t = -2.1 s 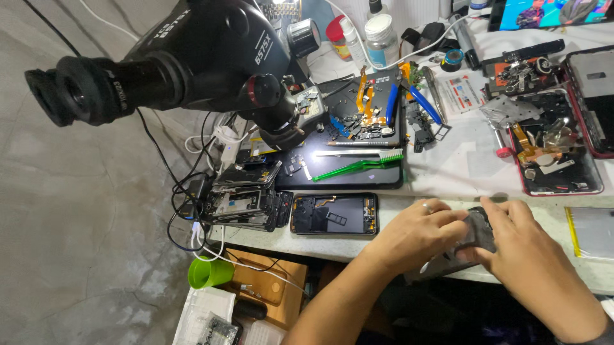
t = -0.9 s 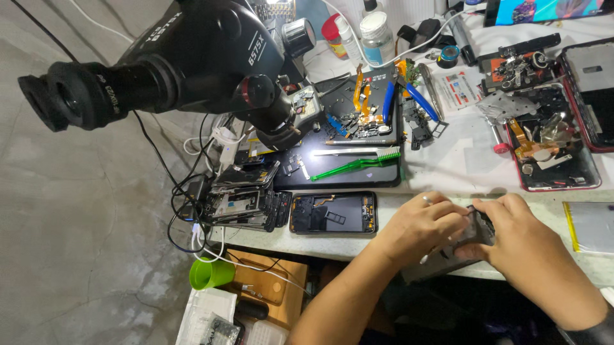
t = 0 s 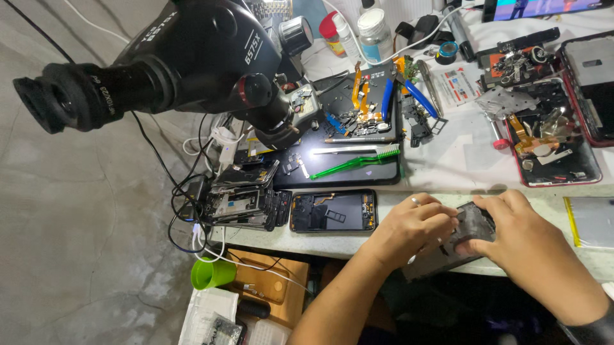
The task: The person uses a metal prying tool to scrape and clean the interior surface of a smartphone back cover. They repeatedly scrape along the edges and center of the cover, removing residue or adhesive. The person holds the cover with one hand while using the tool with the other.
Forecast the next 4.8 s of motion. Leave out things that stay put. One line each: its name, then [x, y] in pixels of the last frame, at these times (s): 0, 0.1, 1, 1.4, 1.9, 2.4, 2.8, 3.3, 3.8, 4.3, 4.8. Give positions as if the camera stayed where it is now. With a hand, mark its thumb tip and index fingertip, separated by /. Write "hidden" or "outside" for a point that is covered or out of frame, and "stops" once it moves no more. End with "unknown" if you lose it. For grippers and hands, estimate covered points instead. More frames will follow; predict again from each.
thin metal prying tool: [422, 252] [418, 253] [426, 252] [428, 255] [421, 256] [420, 266] [427, 263] [421, 266] [416, 265] stops
left hand: [444, 235]/[451, 225] [443, 236]/[448, 228] [451, 233]/[455, 223] [449, 235]/[450, 227] [450, 231]/[446, 226] [438, 247]/[440, 236] [446, 239]/[450, 229] [442, 249]/[443, 238] [437, 247]/[438, 237] stops
right hand: [462, 249]/[481, 202] [462, 249]/[482, 201] [463, 250]/[483, 201] [463, 249]/[481, 202] [464, 247]/[482, 200] [462, 247]/[483, 201] [465, 244]/[483, 199] [458, 213]/[458, 210] [477, 224]/[461, 206] [495, 199]/[493, 196] [474, 211]/[476, 207]

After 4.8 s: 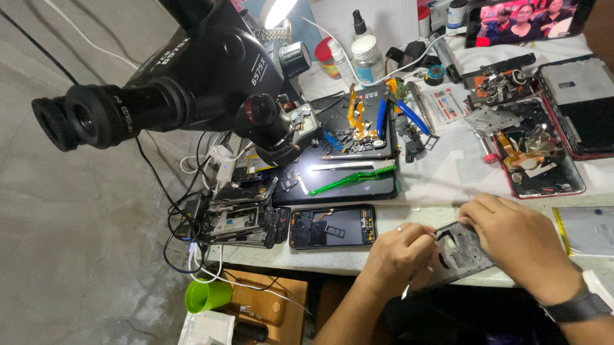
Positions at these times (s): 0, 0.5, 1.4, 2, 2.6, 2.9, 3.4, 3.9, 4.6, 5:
right hand: [465, 223]/[467, 218] [483, 217]/[479, 210] [469, 227]/[467, 214] [469, 225]/[469, 214] [465, 219]/[473, 219] [464, 218]/[473, 218] [482, 232]/[467, 218] [473, 231]/[473, 224] [482, 217]/[491, 214] [468, 218]/[475, 220]

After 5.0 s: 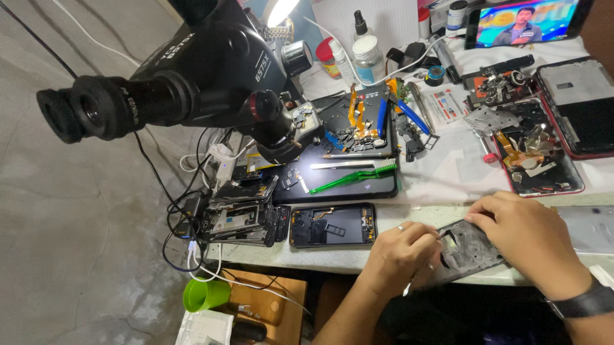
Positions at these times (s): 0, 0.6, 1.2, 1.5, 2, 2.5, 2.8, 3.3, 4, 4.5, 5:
right hand: [467, 216]/[474, 218] [489, 229]/[481, 224] [473, 226]/[481, 219] [472, 219]/[486, 214] [530, 235]/[540, 243] [471, 223]/[480, 214] [477, 216]/[478, 216] [477, 223]/[480, 219] [472, 228]/[475, 217] [497, 204]/[503, 201] [510, 230]/[513, 217]

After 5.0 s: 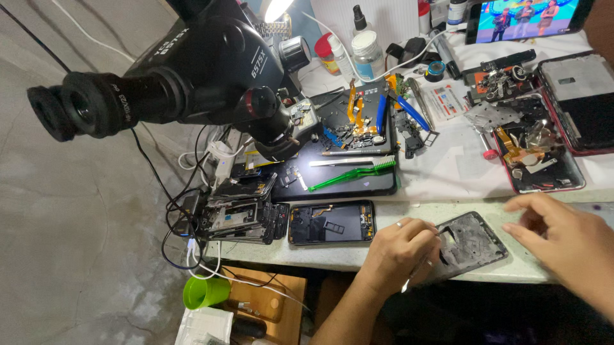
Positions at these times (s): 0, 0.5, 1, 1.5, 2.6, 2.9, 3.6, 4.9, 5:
gray smartphone back cover: [454, 249] [457, 252] [455, 251] [451, 248] [441, 249] stops
thin metal prying tool: [412, 274] [415, 275] [412, 275] [414, 270] [411, 273] [411, 273] [428, 272] [396, 289] [409, 277]
left hand: [436, 251]/[432, 246] [440, 257]/[437, 248] [438, 255]/[433, 248] [438, 248]/[436, 239] [432, 250]/[428, 241] [430, 250]/[428, 238] [438, 252]/[443, 240] [410, 267]/[414, 252] [421, 259]/[424, 247]
right hand: [508, 227]/[511, 214] [468, 213]/[476, 213] [479, 206]/[478, 200] [486, 230]/[488, 219] [450, 260]/[455, 216] stops

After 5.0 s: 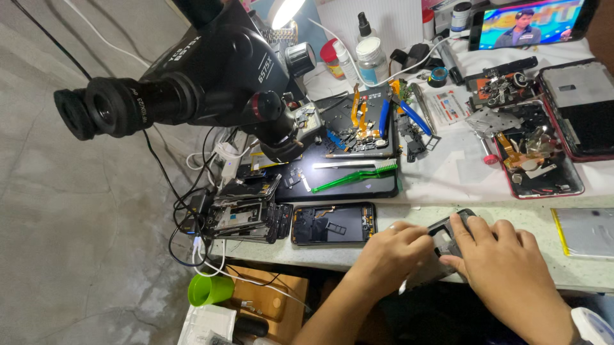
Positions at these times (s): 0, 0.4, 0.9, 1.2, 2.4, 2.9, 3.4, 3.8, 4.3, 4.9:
thin metal prying tool: [408, 278] [391, 290] [387, 275] [398, 276] [407, 277] [415, 270] [420, 262] [420, 262] [426, 261] [435, 257]
left hand: [420, 260]/[422, 248] [408, 270]/[411, 255] [409, 257]/[408, 250] [420, 249]/[422, 236] [426, 253]/[424, 245] [439, 244]/[436, 235] [444, 241]/[444, 229] [443, 243]/[446, 232] [448, 242]/[452, 227] [454, 240]/[458, 226]
right hand: [449, 263]/[458, 218] [448, 263]/[462, 218] [449, 263]/[461, 217] [448, 263]/[461, 217] [449, 260]/[461, 209] stops

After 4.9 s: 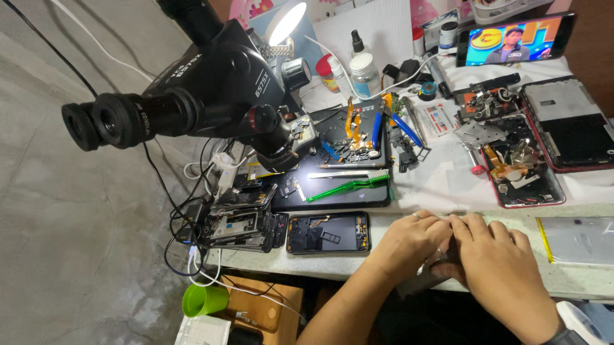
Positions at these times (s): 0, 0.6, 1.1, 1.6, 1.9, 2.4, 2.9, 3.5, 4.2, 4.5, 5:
gray smartphone back cover: [434, 258] [434, 258] [432, 257] [431, 257] [432, 259] [428, 260] [429, 258] [434, 259] [430, 270] [430, 277] [427, 269]
thin metal prying tool: [423, 265] [408, 273] [404, 278] [398, 284] [422, 270] [403, 281] [405, 282] [416, 276] [412, 294] [387, 265] [384, 255]
left hand: [441, 249]/[445, 235] [432, 251]/[433, 241] [430, 253]/[427, 245] [419, 261]/[418, 250] [436, 251]/[439, 240] [429, 246]/[426, 239] [425, 249]/[419, 246] [428, 247]/[420, 242] [419, 272]/[418, 259] [406, 245]/[402, 235] [403, 239]/[399, 230]
right hand: [440, 271]/[451, 218] [437, 270]/[453, 218] [437, 272]/[451, 219] [436, 270]/[449, 220] [440, 272]/[446, 222] [438, 273]/[444, 224] [438, 273]/[448, 226] [438, 275]/[443, 232] [435, 270]/[432, 233] [428, 282]/[432, 244] [399, 305]/[419, 255]

